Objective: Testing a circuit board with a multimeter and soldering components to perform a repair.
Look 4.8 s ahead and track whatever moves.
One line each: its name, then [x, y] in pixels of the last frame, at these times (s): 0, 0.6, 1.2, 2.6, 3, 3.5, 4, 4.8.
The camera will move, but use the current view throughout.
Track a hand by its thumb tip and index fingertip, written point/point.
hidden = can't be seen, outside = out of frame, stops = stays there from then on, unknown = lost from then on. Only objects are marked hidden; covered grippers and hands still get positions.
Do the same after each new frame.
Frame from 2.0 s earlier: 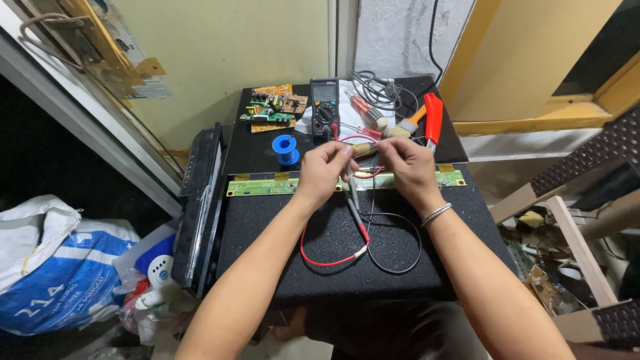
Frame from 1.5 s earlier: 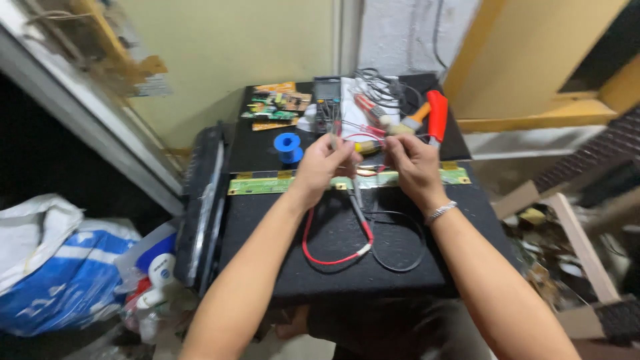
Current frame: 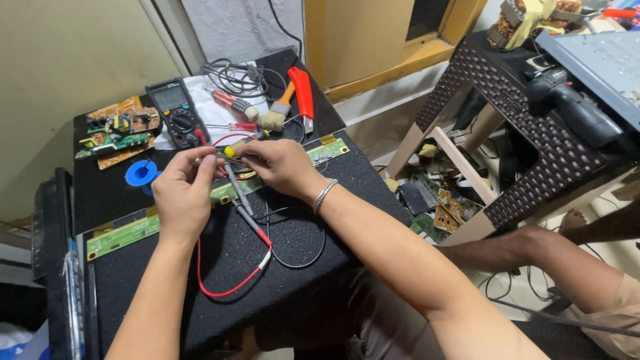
bundle of thin gray wires: [218, 160] [203, 159] [201, 159] [235, 224] [243, 213] [204, 225] stops
red utility knife: [303, 97] [303, 97] [303, 97] [303, 97] [303, 97] [303, 97] [302, 88] [289, 94]
left hand: [212, 158]/[215, 149] [201, 149]/[202, 136] [194, 147]/[197, 138] [221, 158]/[224, 145] [234, 164]/[234, 163] [183, 150]/[181, 154] stops
right hand: [243, 159]/[237, 153] [235, 152]/[232, 150] [246, 147]/[228, 157] [235, 156]/[235, 158] [232, 158]/[229, 155] [308, 110]/[293, 97] [309, 118]/[308, 113] [314, 84]/[294, 87]

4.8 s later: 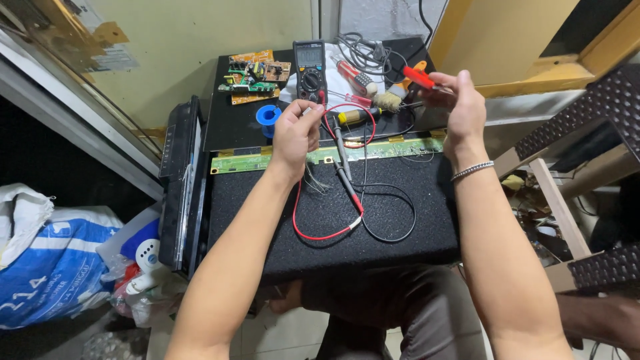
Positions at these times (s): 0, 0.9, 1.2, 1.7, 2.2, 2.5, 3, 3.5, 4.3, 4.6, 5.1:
bundle of thin gray wires: [310, 178] [312, 178] [316, 177] [319, 180] [314, 184] stops
red utility knife: [424, 80] [415, 95] [426, 116] [391, 142] [387, 147] [382, 149] [379, 161] [379, 160] [374, 149] stops
left hand: [320, 107]/[318, 109] [324, 108]/[321, 110] [334, 111]/[331, 112] [322, 109]/[331, 107] [328, 111]/[335, 109] [328, 107]/[341, 99] [328, 110]/[334, 99] [334, 115]/[341, 110] stops
right hand: [458, 76]/[433, 74] [428, 81]/[435, 69] [439, 80]/[426, 82] [382, 112]/[372, 117] [372, 118]/[364, 113] [368, 124]/[357, 115] [355, 144]/[342, 122] [354, 142]/[346, 115] stops

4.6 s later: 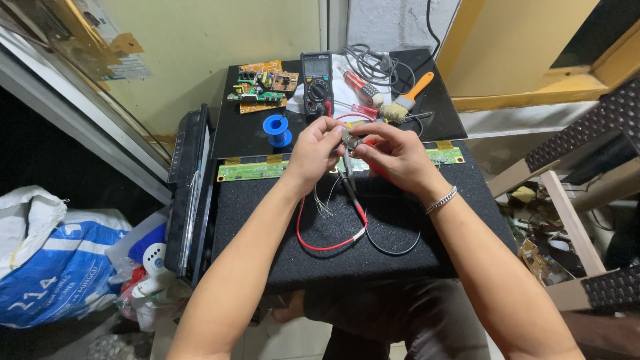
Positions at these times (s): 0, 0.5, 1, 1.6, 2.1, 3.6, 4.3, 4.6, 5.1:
bundle of thin gray wires: [319, 197] [319, 197] [319, 197] [324, 192] [331, 185] hidden [241, 128] stops
red utility knife: [376, 160] [375, 163] [373, 155] [374, 149] hidden [402, 126] [384, 134] [393, 129] [387, 139]
left hand: [340, 128]/[349, 127] [338, 124]/[347, 124] [339, 124]/[347, 125] [339, 123]/[345, 126] [345, 126]/[348, 128] [295, 107]/[260, 84] [356, 132]/[354, 125] [352, 134]/[351, 133] [361, 142]/[359, 137]
right hand: [357, 150]/[351, 132] [358, 151]/[351, 129] [356, 151]/[349, 130] [352, 145]/[344, 129] [406, 108]/[402, 88] [389, 118]/[387, 98] [366, 129]/[360, 111] [383, 122]/[388, 98] [376, 145]/[381, 137]

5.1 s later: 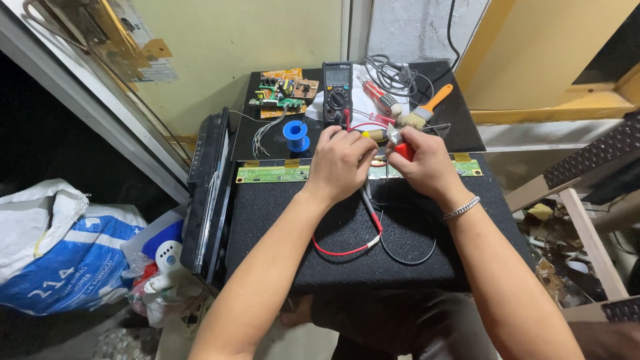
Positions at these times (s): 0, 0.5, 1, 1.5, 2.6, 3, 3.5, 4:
red utility knife: [403, 149] [399, 156] [419, 138] [398, 148] [417, 138] [397, 149] [395, 150] [412, 142]
left hand: [378, 151]/[375, 147] [383, 151]/[381, 149] [361, 136]/[366, 136] [368, 133]/[372, 128] [375, 140]/[379, 135] [364, 132]/[369, 132] [366, 133]/[371, 135] [369, 137]/[374, 137]
right hand: [392, 155]/[397, 147] [386, 155]/[395, 151] [410, 133]/[403, 115] [384, 150]/[386, 133] [400, 133]/[405, 122] [382, 149]/[382, 134] [380, 150]/[381, 136] [390, 141]/[399, 124]

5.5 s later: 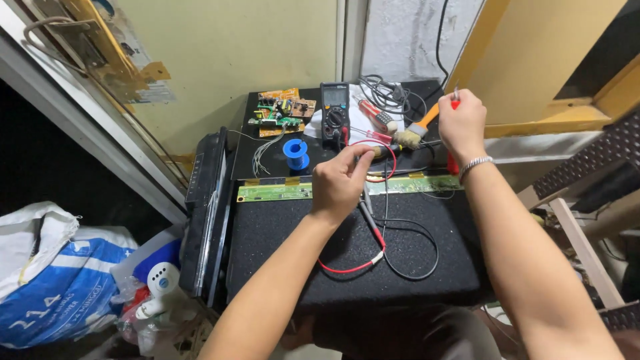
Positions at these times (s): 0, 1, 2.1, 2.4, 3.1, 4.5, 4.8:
blue solder spool: [296, 154] [296, 154] [323, 150] [329, 152] [329, 167] [323, 162] [323, 162]
left hand: [371, 155]/[373, 152] [292, 131]/[293, 134] [304, 132]/[310, 134] [307, 133]/[310, 136] [322, 141]/[321, 143] [321, 137]/[319, 137] [314, 133]/[310, 134]
right hand: [443, 100]/[446, 103] [412, 122]/[405, 117] [337, 173]/[351, 165] [336, 169]/[339, 150] [339, 165]/[344, 165] [500, 208]/[491, 213] [472, 215]/[459, 226]

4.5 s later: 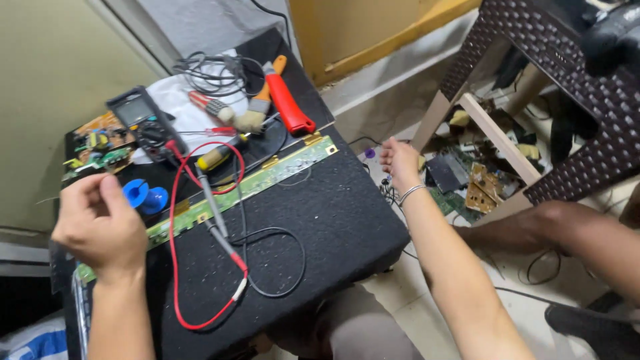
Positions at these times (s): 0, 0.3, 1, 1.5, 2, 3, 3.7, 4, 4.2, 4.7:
orange soldering iron: hidden [357, 160] hidden hidden [396, 118] [341, 37] [236, 139] stops
left hand: [103, 178]/[103, 178] [98, 175]/[95, 177] [90, 180]/[93, 183] [84, 189]/[91, 195] [113, 191]/[115, 194] [119, 188]/[122, 191] [146, 193]/[145, 199] [159, 197]/[154, 203] [158, 196]/[151, 200] [149, 200]/[159, 205]
right hand: [392, 137]/[385, 145] [370, 154]/[363, 170] [334, 143]/[332, 154] [392, 126]/[389, 135] [415, 120]/[416, 136] [292, 24]/[289, 41] [237, 128]/[236, 132] [238, 125]/[236, 134] [239, 124]/[238, 131] [240, 122]/[242, 129]

